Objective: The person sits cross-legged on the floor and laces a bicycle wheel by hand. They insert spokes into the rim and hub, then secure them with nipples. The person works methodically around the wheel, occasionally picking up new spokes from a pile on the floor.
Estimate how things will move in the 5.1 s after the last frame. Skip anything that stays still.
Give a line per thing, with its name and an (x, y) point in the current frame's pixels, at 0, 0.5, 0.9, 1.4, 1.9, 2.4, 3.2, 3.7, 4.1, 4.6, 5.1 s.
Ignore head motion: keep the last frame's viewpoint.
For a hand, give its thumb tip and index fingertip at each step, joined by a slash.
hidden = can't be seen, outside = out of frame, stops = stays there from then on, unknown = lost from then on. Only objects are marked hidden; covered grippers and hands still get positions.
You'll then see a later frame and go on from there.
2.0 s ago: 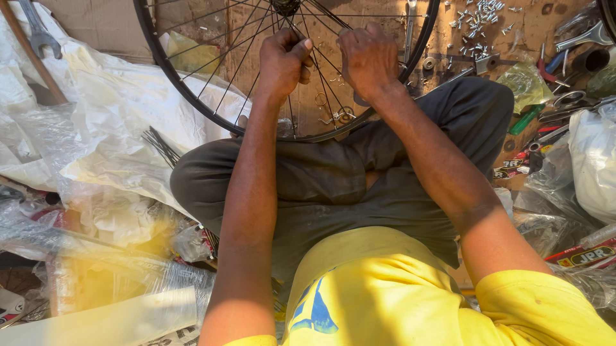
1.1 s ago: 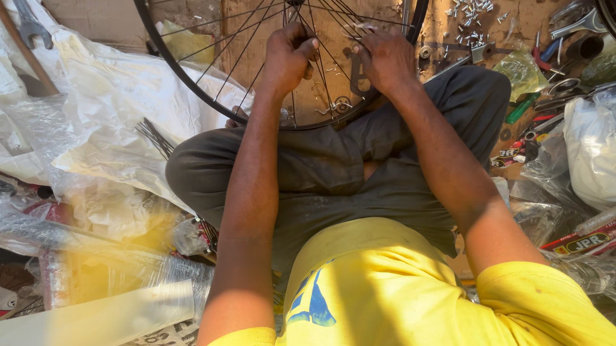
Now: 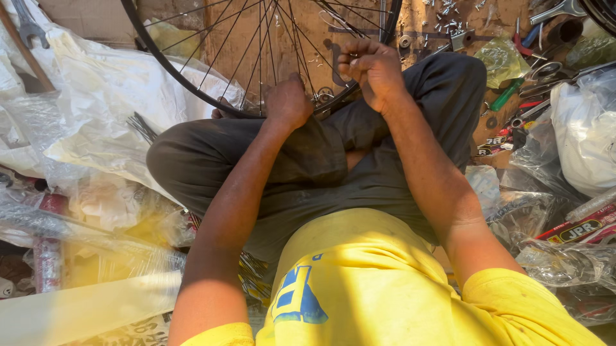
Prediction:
black spoked bicycle wheel: (264, 37) (256, 40) (247, 44) (244, 46) (245, 44) (244, 43) (246, 43) (248, 33) (241, 21) (245, 35) (248, 47)
left hand: (306, 97)/(297, 88) (326, 86)/(318, 81) (332, 51)/(325, 51) (330, 49)/(324, 50) (329, 52)/(323, 53) (331, 52)/(325, 51) (328, 52)/(323, 53) (320, 61)/(308, 57) (337, 59)/(324, 68) (333, 64)/(327, 68) (337, 64)/(331, 64)
right hand: (351, 60)/(347, 51) (365, 57)/(360, 54) (348, 78)/(351, 74) (337, 80)/(344, 80) (336, 78)/(344, 76) (341, 78)/(348, 74) (337, 76)/(340, 73) stops

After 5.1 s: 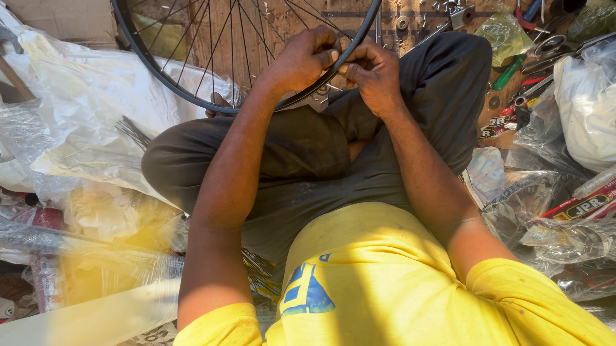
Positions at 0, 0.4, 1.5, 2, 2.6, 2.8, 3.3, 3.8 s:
black spoked bicycle wheel: (245, 35) (246, 35) outside outside outside outside (239, 25) (246, 28)
left hand: (340, 47)/(333, 48) (322, 23)/(325, 31) (335, 49)/(332, 40) (338, 40)/(333, 44) (327, 37)/(325, 49) (322, 37)/(321, 48) (321, 33)/(322, 42) (329, 33)/(334, 37)
right hand: (342, 64)/(344, 60) (340, 64)/(344, 61) outside outside outside outside unknown

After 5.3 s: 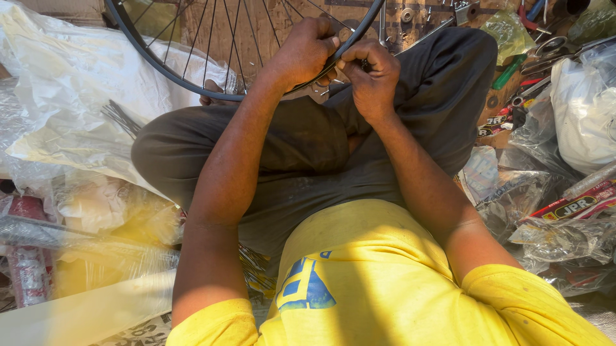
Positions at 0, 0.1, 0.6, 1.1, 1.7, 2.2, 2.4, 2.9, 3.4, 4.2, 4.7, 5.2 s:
black spoked bicycle wheel: (244, 31) (244, 32) (244, 33) (244, 30) (250, 38) (252, 51) (252, 52) (251, 19) outside outside outside (263, 15)
left hand: (338, 34)/(340, 42) (337, 33)/(340, 41) (337, 32)/(339, 40) (333, 34)/(334, 45) (328, 36)/(332, 42) (326, 32)/(328, 40) (322, 29)/(319, 41) (335, 47)/(323, 60) (338, 40)/(337, 44) (338, 34)/(329, 33) (332, 43)/(329, 48) (333, 53)/(325, 62)
right hand: (340, 57)/(346, 58) (339, 58)/(345, 60) (340, 54)/(350, 56) (336, 57)/(346, 48) (332, 58)/(340, 50) (329, 56)/(338, 48) (329, 61)/(340, 52) (333, 70)/(342, 61) (344, 59)/(349, 48) (339, 55)/(346, 47) (338, 62)/(343, 56) (338, 66)/(344, 63)

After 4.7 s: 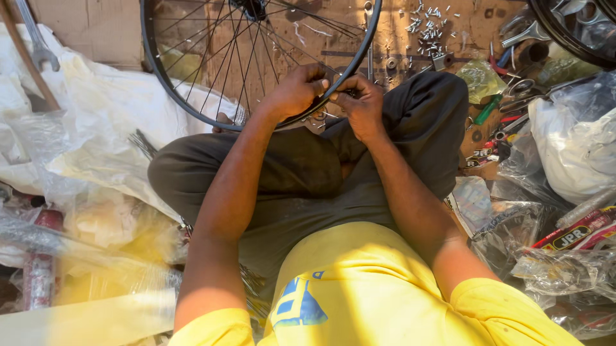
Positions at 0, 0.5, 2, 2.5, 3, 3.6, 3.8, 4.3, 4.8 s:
black spoked bicycle wheel: (260, 40) (270, 60) (272, 67) (272, 68) (273, 74) (266, 72) (267, 73) (266, 65) (247, 56)
handful of silver spoke nipples: hidden hidden hidden hidden hidden (373, 103) (366, 81) hidden hidden
left hand: (327, 81)/(326, 85) (328, 89)/(322, 97) (144, 53)/(152, 61) (147, 53)/(154, 59) unknown
right hand: (333, 96)/(336, 91) (333, 100)/(338, 97) (329, 114)/(332, 104) (330, 113)/(333, 104) (325, 116)/(328, 110) (373, 82)/(369, 77) (367, 60)/(362, 58) (341, 38)/(343, 40) unknown

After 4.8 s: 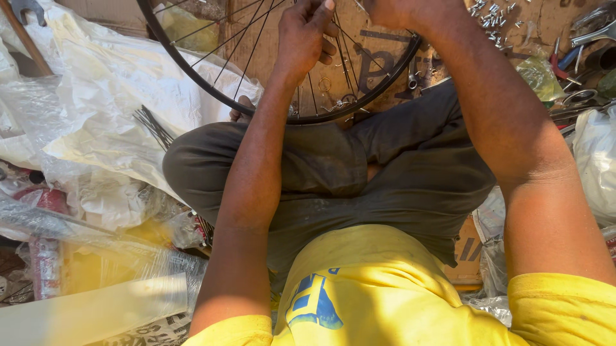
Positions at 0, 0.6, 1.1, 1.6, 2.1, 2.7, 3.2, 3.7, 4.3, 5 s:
black spoked bicycle wheel: (279, 38) (280, 34) (280, 36) (281, 37) (278, 41) (283, 51) (274, 56) stops
handful of silver spoke nipples: hidden hidden hidden hidden (382, 80) hidden hidden (387, 94) stops
left hand: (328, 5)/(331, 10) (321, 10)/(321, 20) (320, 13)/(322, 20) (329, 21)/(329, 23) (333, 66)/(327, 58) (355, 86)/(348, 84) (359, 59)/(350, 59) (360, 56)/(350, 56) stops

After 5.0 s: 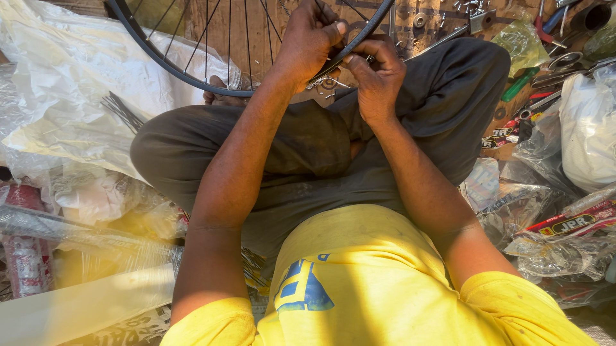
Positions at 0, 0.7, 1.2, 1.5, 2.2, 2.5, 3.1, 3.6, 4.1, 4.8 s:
black spoked bicycle wheel: (250, 31) (255, 35) (254, 31) (258, 28) (259, 18) (257, 19) (257, 20) (257, 18) (262, 19) outside
handful of silver spoke nipples: (371, 60) (370, 59) (370, 59) (375, 57) (381, 60) (380, 60) (378, 60) (377, 62) (375, 64) (389, 61)
left hand: (341, 21)/(332, 22) (342, 25)/(332, 26) (339, 29)/(330, 28) (337, 35)/(324, 25) (358, 36)/(344, 43) (358, 35)/(346, 40) (354, 41)/(341, 48) (352, 41)/(343, 44) (351, 41)/(337, 54) (346, 60)/(352, 42)
right hand: (348, 57)/(351, 54) (344, 59)/(350, 53) (343, 60)/(350, 56) (345, 60)/(353, 54) (357, 60)/(360, 54) (356, 59)/(359, 54) (359, 64)/(361, 58) (364, 66)/(361, 58) (367, 68)/(366, 59) (353, 114)/(348, 108)

